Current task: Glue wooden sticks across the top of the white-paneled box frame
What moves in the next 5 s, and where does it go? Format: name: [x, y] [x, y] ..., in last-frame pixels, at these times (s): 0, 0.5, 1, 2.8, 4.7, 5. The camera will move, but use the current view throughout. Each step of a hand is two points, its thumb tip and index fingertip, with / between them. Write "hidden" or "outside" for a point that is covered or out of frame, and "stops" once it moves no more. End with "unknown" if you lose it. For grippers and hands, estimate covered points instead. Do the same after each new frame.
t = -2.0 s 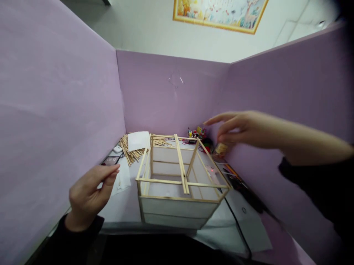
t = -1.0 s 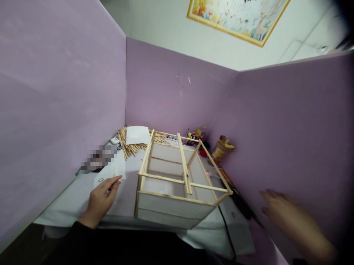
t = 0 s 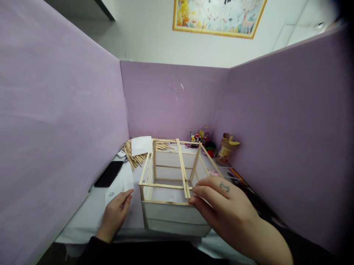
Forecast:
right hand: [194, 196]/[193, 199] [193, 196]/[194, 201] [203, 165]/[190, 167] [225, 162]/[226, 162] [231, 188]/[231, 187] [221, 182]/[211, 177]

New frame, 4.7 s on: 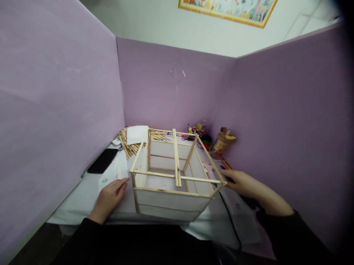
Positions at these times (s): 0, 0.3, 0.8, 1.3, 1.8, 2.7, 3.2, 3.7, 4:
left hand: [125, 184]/[130, 181] [124, 184]/[129, 181] [125, 184]/[129, 181] [124, 184]/[129, 180] [123, 184]/[128, 180] [123, 183]/[128, 179] [125, 183]/[128, 179] outside/[171, 258] [205, 236]/[215, 220]
right hand: [222, 179]/[223, 179] [214, 173]/[205, 168] [206, 169]/[206, 172] [259, 195]/[254, 197] [235, 194]/[234, 198] [216, 185]/[225, 181] [263, 163]/[256, 160] [333, 242]/[272, 201] outside/[235, 209]

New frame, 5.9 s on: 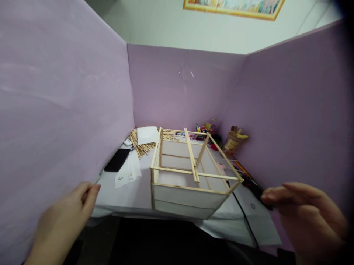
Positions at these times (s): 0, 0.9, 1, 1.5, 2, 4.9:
white-paneled wooden box frame: [189, 177] [198, 166] [206, 153] [232, 138] [194, 142] [190, 146]
pair of wooden sticks: [191, 153] [198, 140] [207, 127] [248, 110] [195, 128] [195, 133]
left hand: [98, 188]/[95, 194] [165, 131]/[158, 131] [166, 110]/[166, 119] [194, 88]/[201, 103] [172, 121]/[169, 121] [161, 130]/[163, 132]

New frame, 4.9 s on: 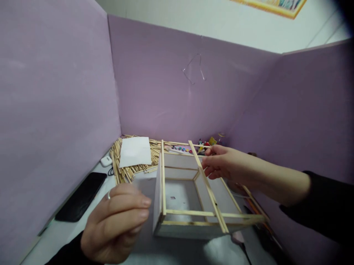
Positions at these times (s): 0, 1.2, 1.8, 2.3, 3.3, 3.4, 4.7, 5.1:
white-paneled wooden box frame: [195, 195] hidden [199, 177] stops
pair of wooden sticks: [206, 180] hidden [228, 143] [206, 149] [200, 151] [196, 149] [202, 150] [203, 151]
left hand: [140, 224]/[147, 221] [129, 235]/[143, 233] [123, 241]/[135, 239] [140, 195]/[149, 195] [154, 183]/[161, 182] [154, 177]/[161, 175] [172, 149]/[177, 144] [172, 148]/[177, 145]

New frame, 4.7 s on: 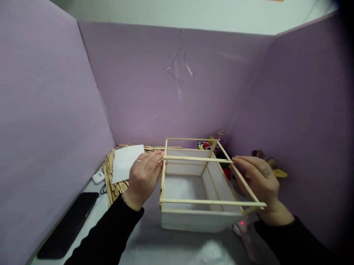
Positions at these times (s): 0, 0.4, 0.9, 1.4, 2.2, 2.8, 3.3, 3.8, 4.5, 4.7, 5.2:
white-paneled wooden box frame: [198, 188] [198, 188] [198, 188] [198, 188] [201, 188] [190, 163] [193, 193] [192, 199] stops
pair of wooden sticks: [197, 159] [199, 159] [198, 159] [198, 159] [200, 160] [195, 146] [198, 187] [198, 181] stops
left hand: [161, 161]/[165, 155] [162, 160]/[166, 157] [161, 160]/[165, 157] [161, 160]/[165, 157] [202, 199]/[201, 200] [143, 128]/[133, 108] [146, 151]/[140, 131] [121, 196]/[117, 171] [131, 261]/[124, 241] [134, 262]/[132, 244] outside/[132, 247]
right hand: [235, 166]/[229, 159] [234, 165]/[231, 160] [234, 164]/[231, 160] [232, 164]/[232, 161] [199, 143]/[193, 139] unknown

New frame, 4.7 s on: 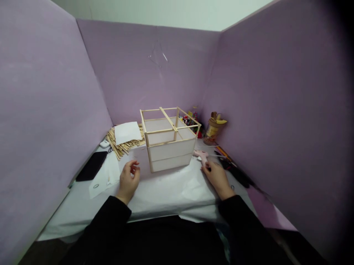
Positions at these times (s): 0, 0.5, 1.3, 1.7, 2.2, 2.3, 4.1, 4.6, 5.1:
pink hot glue gun: [203, 157] [203, 157] [207, 157] [209, 158] [209, 156] [212, 154] [210, 158] stops
left hand: [138, 168]/[136, 162] [137, 169]/[136, 163] [138, 171]/[140, 166] [141, 171]/[143, 168] [142, 172]/[144, 171] [142, 172]/[145, 171] [144, 174]/[147, 173] stops
right hand: [203, 167]/[205, 164] [202, 164]/[201, 158] [204, 165]/[212, 156] [228, 175]/[227, 171] [210, 164]/[207, 163] [214, 162]/[211, 160] unknown

